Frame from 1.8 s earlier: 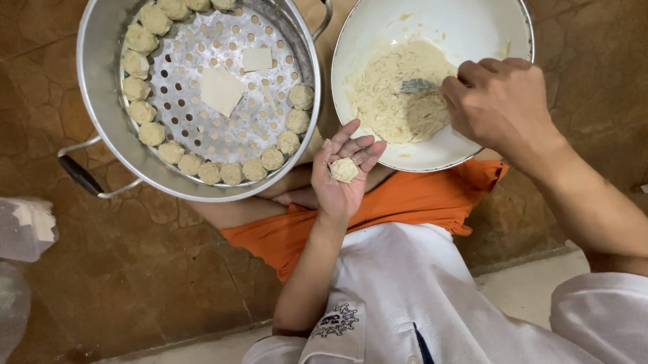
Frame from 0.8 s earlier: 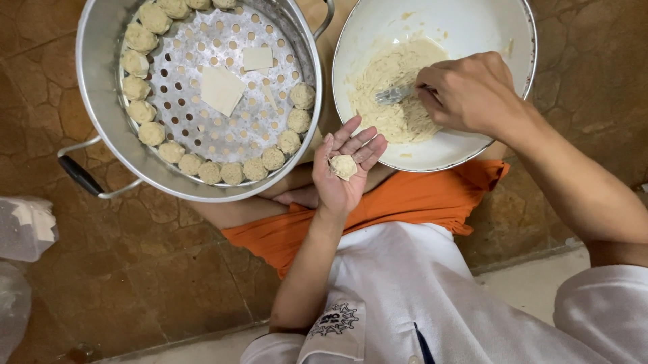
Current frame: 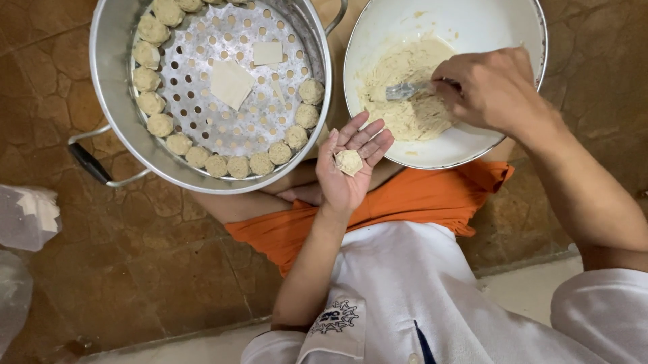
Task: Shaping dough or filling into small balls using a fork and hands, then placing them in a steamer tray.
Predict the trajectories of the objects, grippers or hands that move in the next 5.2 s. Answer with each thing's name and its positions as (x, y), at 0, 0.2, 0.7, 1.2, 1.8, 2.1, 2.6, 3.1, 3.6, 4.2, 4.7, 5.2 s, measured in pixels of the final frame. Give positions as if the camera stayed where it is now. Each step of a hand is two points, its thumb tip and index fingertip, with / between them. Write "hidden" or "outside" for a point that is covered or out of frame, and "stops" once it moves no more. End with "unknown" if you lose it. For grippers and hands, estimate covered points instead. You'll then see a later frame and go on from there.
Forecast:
metal fork: (418, 89) (429, 76) (421, 125) (394, 156) (406, 162) (402, 157) (404, 155) (401, 158) (406, 165) stops
dumpling with wrapper and filling: (348, 162) (347, 162) (346, 159) (342, 167) (355, 183) (349, 181) (349, 179) (349, 180) (340, 181) (337, 185) (331, 184) (337, 182)
left hand: (333, 134)/(365, 116) (331, 134)/(362, 116) (327, 129)/(352, 104) (317, 133)/(352, 108) (350, 151)/(363, 124) (330, 149)/(354, 123) (334, 148)/(350, 119) (335, 158)/(345, 118) (318, 166)/(331, 126) (335, 169)/(320, 135) (289, 168)/(322, 125) (326, 158)/(323, 124)
right hand: (443, 81)/(440, 79) (461, 69)/(455, 69) (471, 122)/(450, 120) (438, 157)/(405, 147) (448, 151)/(422, 149) (440, 151)/(414, 150) (446, 150)/(419, 145) (449, 157)/(419, 149) (442, 164)/(426, 158) (454, 170)/(431, 162) (448, 170)/(423, 164) (444, 168)/(423, 160)

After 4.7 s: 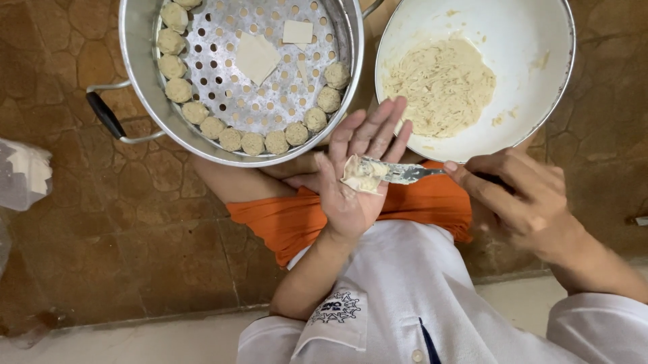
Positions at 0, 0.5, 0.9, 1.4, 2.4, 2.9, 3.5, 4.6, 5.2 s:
metal fork: (428, 172) (431, 168) (436, 166) (443, 177) (444, 179) (446, 178) (466, 169) (454, 103) (454, 88)
dumpling with wrapper and filling: (362, 175) (361, 175) (369, 168) (378, 175) (375, 175) (378, 176) (372, 170) (373, 155) (372, 157)
left hand: (320, 154)/(363, 114) (353, 149)/(355, 114) (351, 146)/(378, 103) (356, 144)/(378, 123) (363, 145)/(375, 126) (364, 148)/(373, 121) (343, 141)/(375, 121) (357, 128)/(383, 106) (355, 132)/(378, 108)
right hand: (474, 177)/(451, 168) (470, 175)/(451, 163) (485, 168)/(463, 161) (492, 176)/(466, 167) (480, 186)/(466, 173) (497, 171)/(470, 171) (511, 168)/(503, 168) (474, 95)/(488, 104) (485, 90)/(477, 86)

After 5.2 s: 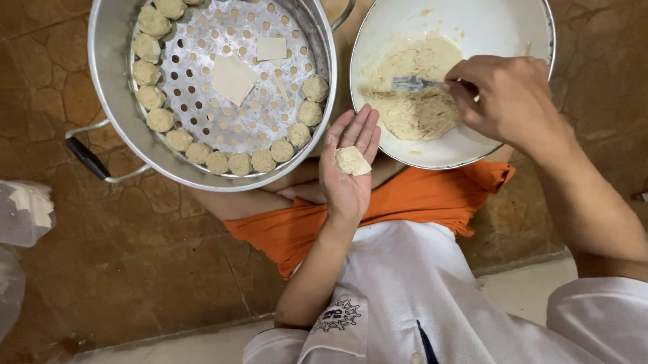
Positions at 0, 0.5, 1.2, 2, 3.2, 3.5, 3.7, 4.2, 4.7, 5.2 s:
metal fork: (427, 84) (413, 140) (411, 151) (418, 158) (420, 163) (424, 166) (422, 165) (425, 169) (434, 169) (426, 164)
dumpling with wrapper and filling: (352, 161) (354, 162) (356, 171) (358, 181) (359, 179) (350, 182) (361, 178) (349, 181) (357, 174) (360, 175)
left hand: (332, 139)/(353, 112) (332, 134)/(360, 110) (335, 140)/(354, 109) (328, 156)/(345, 127) (343, 158)/(344, 126) (314, 164)/(339, 129) (341, 158)/(343, 125) (323, 153)/(334, 110) (348, 153)/(355, 124) (346, 155)/(354, 122)
right hand: (458, 83)/(450, 80) (475, 143)/(439, 138) (448, 147)/(423, 141) (448, 154)/(435, 149) (467, 164)/(437, 156) (474, 166)/(442, 158) (456, 161)/(440, 157) (466, 157)/(444, 157) (468, 155)/(456, 159) (458, 156)/(443, 153)

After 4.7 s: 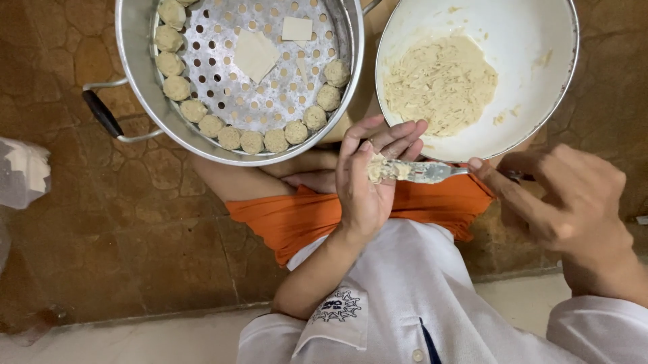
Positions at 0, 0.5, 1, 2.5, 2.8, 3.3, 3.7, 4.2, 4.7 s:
metal fork: (455, 171) (448, 165) (459, 165) (437, 178) (440, 177) (440, 162) (450, 153) (481, 120) (468, 128)
dumpling with wrapper and filling: (378, 169) (381, 170) (377, 169) (372, 168) (374, 169) (372, 169) (369, 167) (359, 159) (379, 155)
left hand: (371, 146)/(381, 118) (369, 149)/(381, 116) (341, 144)/(377, 118) (359, 146)/(362, 116) (362, 146)/(365, 117) (339, 141)/(366, 110) (360, 140)/(364, 106) (333, 131)/(358, 111) (363, 128)/(386, 104)
right hand: (491, 160)/(479, 162) (481, 160)/(467, 155) (499, 160)/(482, 155) (481, 172)/(457, 169) (486, 168)/(463, 166) (479, 162)/(457, 155) (505, 155)/(476, 152) (509, 109)/(522, 117) (491, 116)/(506, 130)

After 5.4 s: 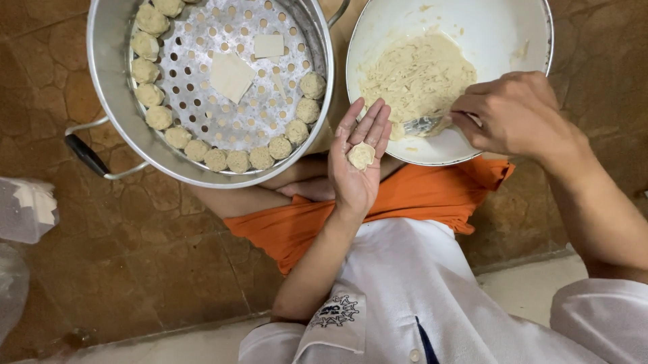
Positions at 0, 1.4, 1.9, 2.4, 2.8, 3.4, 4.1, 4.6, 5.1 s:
metal fork: (437, 122) (411, 137) (407, 146) (418, 151) (418, 152) (415, 153) (408, 160) (413, 159) (413, 166)
dumpling with wrapper and filling: (361, 156) (362, 159) (354, 164) (355, 170) (353, 173) (356, 171) (348, 172) (353, 175) (342, 175)
left hand: (342, 129)/(364, 101) (338, 130)/(368, 105) (336, 137)/(351, 108) (341, 144)/(341, 110) (343, 154)/(340, 115) (348, 149)/(360, 115) (331, 147)/(337, 112) (345, 152)/(348, 121) (311, 147)/(330, 120)
right hand: (461, 113)/(463, 109) (459, 130)/(438, 127) (461, 149)/(421, 132) (461, 146)/(436, 142) (467, 150)/(434, 142) (461, 158)/(433, 149) (461, 173)/(417, 160) (468, 173)/(426, 162) (458, 183)/(425, 166)

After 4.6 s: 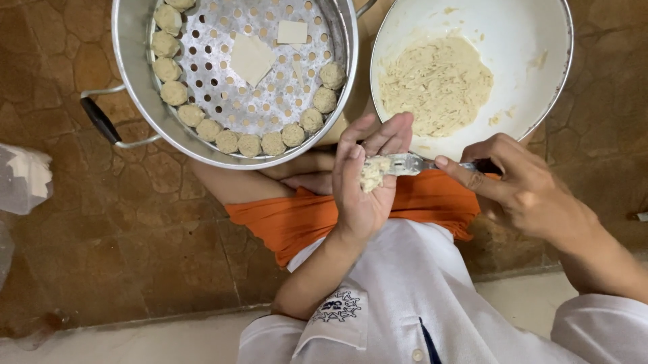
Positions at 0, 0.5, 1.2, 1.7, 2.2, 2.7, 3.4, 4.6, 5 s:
metal fork: (428, 164) (428, 171) (433, 165) (441, 164) (429, 169) (441, 169) (446, 167) (443, 178) (451, 176)
dumpling with wrapper and filling: (373, 174) (361, 173) (368, 175) (378, 172) (368, 172) (379, 174) (380, 175) (383, 180) (383, 183)
left hand: (366, 151)/(373, 119) (332, 143)/(354, 117) (362, 151)/(363, 117) (363, 154)/(386, 116) (361, 148)/(362, 114) (369, 150)/(381, 119) (358, 143)/(386, 121) (378, 161)/(374, 134) (380, 166)/(375, 127)
right hand: (482, 182)/(443, 167) (472, 191)/(441, 171) (470, 190)/(449, 167) (477, 189)/(458, 164) (467, 196)/(443, 175) (484, 185)/(459, 167) (487, 190)/(467, 169) (496, 177)/(474, 170) (505, 183)/(486, 175)

